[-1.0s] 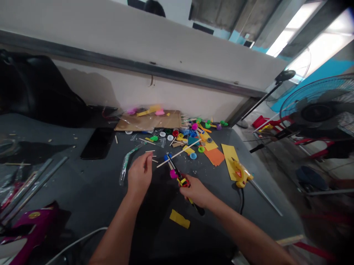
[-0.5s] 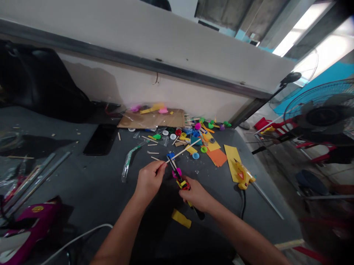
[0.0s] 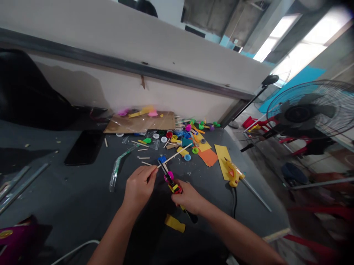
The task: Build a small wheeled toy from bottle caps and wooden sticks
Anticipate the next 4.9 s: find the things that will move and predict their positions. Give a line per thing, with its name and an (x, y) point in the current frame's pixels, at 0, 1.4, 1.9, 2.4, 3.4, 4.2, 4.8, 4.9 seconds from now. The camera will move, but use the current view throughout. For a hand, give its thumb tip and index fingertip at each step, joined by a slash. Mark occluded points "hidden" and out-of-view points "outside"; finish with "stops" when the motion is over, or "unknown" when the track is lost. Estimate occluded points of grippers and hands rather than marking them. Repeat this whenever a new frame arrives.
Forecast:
yellow and black snips: (176, 188) (177, 190) (177, 192) (180, 196) (191, 214) (182, 184) (177, 183) (177, 183)
long wooden stick: (174, 155) (179, 159) (179, 159) (183, 162) (174, 151) (181, 148) (179, 152) (179, 152)
left hand: (156, 170)/(159, 169) (159, 172)/(161, 173) (161, 172)/(163, 173) (164, 174)/(167, 177) (157, 167)/(159, 171) (162, 158)/(165, 160) (159, 162)/(164, 163) (158, 162)/(164, 163)
right hand: (175, 197)/(169, 191) (176, 202)/(169, 192) (177, 204)/(170, 194) (179, 209)/(171, 195) (200, 249)/(182, 225) (182, 204)/(177, 188) (178, 203)/(172, 189) (177, 203)/(172, 188)

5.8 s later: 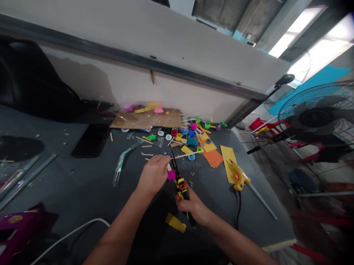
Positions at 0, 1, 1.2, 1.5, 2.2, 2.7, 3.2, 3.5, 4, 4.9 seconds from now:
yellow and black snips: (181, 186) (185, 188) (185, 188) (186, 188) (187, 185) (190, 180) (202, 181) (209, 182) stops
short cut wooden stick piece: hidden hidden hidden hidden (173, 161) (167, 159) (161, 160) (162, 164) (170, 174) (162, 161)
left hand: (164, 162)/(170, 164) (170, 160)/(169, 169) (171, 161)/(171, 168) (170, 161)/(172, 166) (173, 162)/(175, 166) (169, 157)/(171, 161) (159, 155)/(159, 154) (164, 160)/(163, 156) (173, 169)/(168, 165) (164, 159)/(165, 153)
right hand: (180, 208)/(177, 192) (184, 206)/(181, 192) (184, 205)/(181, 190) (184, 206)/(182, 191) (182, 201)/(183, 190) (187, 192)/(187, 179) (205, 192)/(208, 175) (199, 175)/(198, 166) (172, 167)/(172, 169) (198, 177)/(193, 175)

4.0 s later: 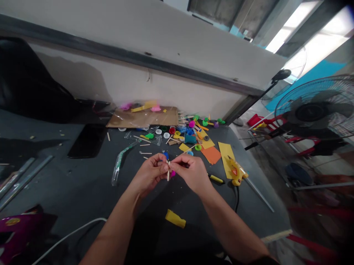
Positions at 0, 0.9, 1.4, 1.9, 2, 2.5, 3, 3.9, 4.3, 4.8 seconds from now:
long wooden stick: (186, 151) (186, 151) (183, 153) (185, 142) (182, 144) (173, 150) (175, 152) (172, 152) (175, 157) (173, 154)
short cut wooden stick piece: (168, 172) (161, 159) (154, 150) (166, 156) (165, 157) (161, 166) (163, 169) (160, 166) (162, 173) (160, 169)
left hand: (171, 166)/(166, 163) (162, 157)/(163, 151) (154, 156)/(155, 152) (166, 163)/(166, 164) (166, 164)/(164, 164) (165, 170)/(163, 170) (165, 172)/(165, 171) (160, 173)/(162, 176) (164, 178)/(162, 182) (162, 174)/(162, 177)
right hand: (170, 164)/(171, 167) (196, 173)/(192, 172) (183, 153)/(181, 154) (175, 157)/(167, 158) (173, 158)/(164, 159) (161, 162)/(160, 162) (165, 160)/(164, 161) (163, 163)/(158, 161) (164, 167)/(162, 166) (163, 165)/(160, 164)

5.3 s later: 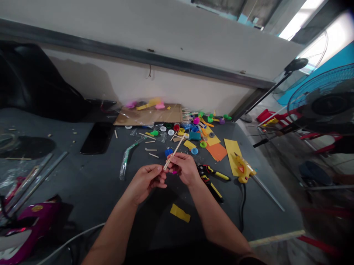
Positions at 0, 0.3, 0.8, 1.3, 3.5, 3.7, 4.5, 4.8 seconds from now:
yellow and black snips: (207, 174) (207, 174) (207, 174) (207, 174) (180, 178) stops
long wooden stick: (175, 152) (175, 150) (171, 147) (150, 142) (169, 148) (169, 148) (170, 150) (170, 151)
short cut wooden stick piece: (165, 166) (166, 165) (163, 163) (148, 155) hidden hidden hidden hidden
blue and pink bottle cap wheel assembly: (171, 161) (171, 161) (171, 161) (171, 161) (169, 146) stops
left hand: (166, 168)/(166, 173) (168, 170)/(168, 173) (164, 167)/(166, 175) (153, 157)/(154, 160) (156, 163)/(160, 166) (156, 164)/(160, 167) (156, 165)/(158, 171) (156, 166)/(159, 171)
right hand: (170, 157)/(167, 158) (169, 158)/(166, 158) (162, 161)/(161, 161) (171, 169)/(177, 155) (179, 190)/(176, 180) (179, 189)/(174, 179) (179, 189)/(175, 181) (180, 189)/(177, 181)

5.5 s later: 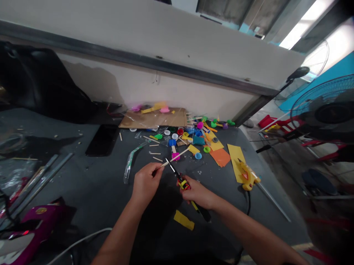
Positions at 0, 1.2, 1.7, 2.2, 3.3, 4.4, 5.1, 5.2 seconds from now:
yellow and black snips: (184, 184) (183, 183) (187, 187) (188, 183) (175, 174) (177, 178) stops
long wooden stick: (176, 158) (176, 157) (164, 147) (164, 146) (167, 147) (170, 152) stops
left hand: (162, 167)/(164, 168) (164, 166)/(165, 166) (155, 158)/(158, 162) (155, 156)/(157, 159) (156, 157)/(157, 157) (159, 160)/(160, 162) (157, 157)/(158, 164) (157, 157)/(158, 165)
right hand: (183, 196)/(178, 186) (183, 195)/(178, 185) (192, 190)/(181, 189) (185, 197)/(180, 184) (176, 186)/(170, 179) (178, 191)/(175, 183) stops

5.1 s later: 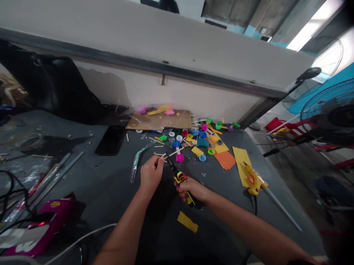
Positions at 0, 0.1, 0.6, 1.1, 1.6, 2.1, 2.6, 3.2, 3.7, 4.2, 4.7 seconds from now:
right hand: (180, 190)/(176, 184) (180, 190)/(176, 184) (179, 191)/(176, 185) (177, 194)/(174, 187) (176, 195)/(174, 188) (177, 192)/(175, 186) (175, 195)/(173, 187) (174, 195)/(173, 188) (177, 194)/(175, 186) (178, 191)/(175, 184) (179, 191)/(175, 184)

